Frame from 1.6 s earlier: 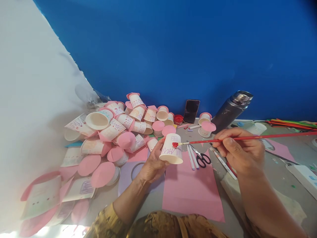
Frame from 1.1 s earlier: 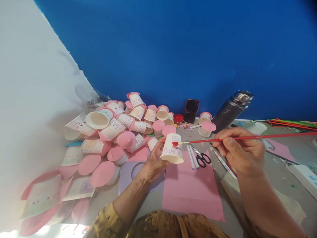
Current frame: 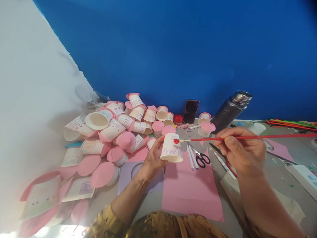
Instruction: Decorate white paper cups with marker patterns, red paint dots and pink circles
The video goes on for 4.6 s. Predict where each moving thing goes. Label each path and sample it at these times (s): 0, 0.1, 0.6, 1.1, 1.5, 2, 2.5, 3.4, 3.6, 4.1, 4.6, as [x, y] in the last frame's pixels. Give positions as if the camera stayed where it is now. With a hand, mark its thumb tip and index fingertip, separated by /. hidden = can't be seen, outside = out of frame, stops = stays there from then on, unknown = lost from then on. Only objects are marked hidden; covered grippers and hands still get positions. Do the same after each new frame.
long red paintbrush: [246, 138] [247, 138] [240, 141] [239, 140] [238, 139] [238, 140] [237, 140] [234, 139] stops
left hand: [171, 163]/[168, 137] [170, 162]/[165, 136] [168, 163]/[162, 138] stops
right hand: [226, 137]/[221, 137] [225, 138]/[222, 137] [218, 143]/[215, 145] [217, 141]/[214, 143] [217, 141]/[214, 143] [216, 142]/[213, 142] [215, 142]/[213, 141] [216, 141]/[212, 141] [215, 141]/[211, 142] [216, 140]/[213, 139] [216, 138]/[213, 138]

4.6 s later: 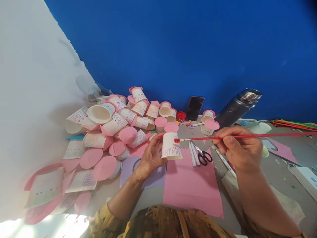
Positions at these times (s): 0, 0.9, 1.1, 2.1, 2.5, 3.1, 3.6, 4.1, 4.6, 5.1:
long red paintbrush: [246, 136] [242, 138] [241, 139] [241, 137] [240, 137] [244, 137] [245, 136] [240, 140] stops
right hand: [224, 137]/[220, 136] [219, 141]/[215, 140] [217, 140]/[214, 140] [217, 139]/[213, 140] [216, 139]/[212, 140] [220, 138]/[216, 138] [223, 136]/[220, 136] [215, 142]/[212, 143] stops

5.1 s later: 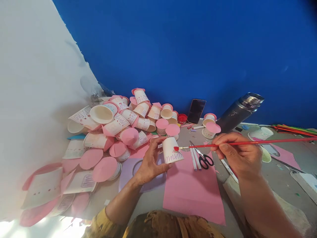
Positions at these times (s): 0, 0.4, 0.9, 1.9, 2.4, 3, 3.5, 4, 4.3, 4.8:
white paper cup with purple marker patterns: [172, 150] [172, 150] [171, 150] [171, 151] [171, 150] [170, 149] [169, 148] [169, 148] [171, 151] [179, 157]
long red paintbrush: [245, 143] [245, 144] [243, 145] [241, 146] [242, 146] [241, 146] [241, 145] [242, 144] [235, 143] [205, 157]
left hand: [173, 166]/[167, 139] [173, 166]/[167, 139] [171, 162]/[168, 138] [171, 163]/[168, 139] [170, 162]/[167, 139] [173, 162]/[164, 138] [173, 160]/[163, 138] [172, 160]/[163, 138] [172, 162]/[165, 138] [183, 174]/[171, 140]
right hand: [219, 144]/[216, 145] [219, 145]/[216, 145] [216, 145]/[213, 146] [215, 147]/[211, 149] [217, 146]/[213, 146] [214, 146]/[211, 148] [216, 145]/[214, 144] [217, 143]/[213, 143] [219, 139]/[212, 135] [185, 175]/[184, 141]

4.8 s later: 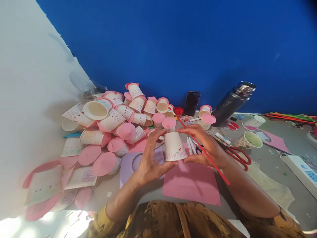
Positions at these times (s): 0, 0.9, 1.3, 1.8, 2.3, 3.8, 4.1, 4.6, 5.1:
white paper cup with purple marker patterns: [174, 147] [164, 136] [163, 136] [164, 137] [164, 137] [166, 138] [166, 138] [166, 139] [164, 141]
long red paintbrush: [199, 145] [223, 125] [224, 128] [226, 128] [229, 127] [229, 128] [231, 127] [231, 127] [226, 132]
left hand: [179, 162]/[166, 131] [165, 149]/[154, 128] [166, 149]/[154, 128] [166, 150]/[154, 129] [167, 150]/[154, 129] [168, 151]/[157, 130] stops
right hand: [181, 163]/[179, 132] [213, 125]/[207, 125] [210, 128]/[208, 130] [211, 128]/[209, 129] [213, 127]/[211, 129] [212, 130]/[209, 132] [215, 129]/[211, 130] [215, 128]/[212, 130] [208, 134]/[205, 136]

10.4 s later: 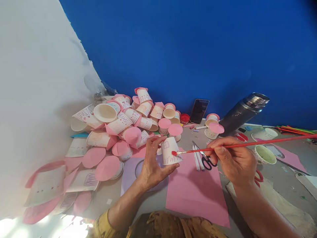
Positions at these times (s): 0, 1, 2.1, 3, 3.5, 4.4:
long red paintbrush: [241, 145] [241, 145] [242, 144] [242, 142] [242, 142] [247, 140]
right hand: [215, 146]/[211, 149] [218, 144]/[214, 146] [217, 143]/[215, 147] [217, 140]/[215, 147] [216, 141]/[214, 147] [223, 138]/[221, 144]

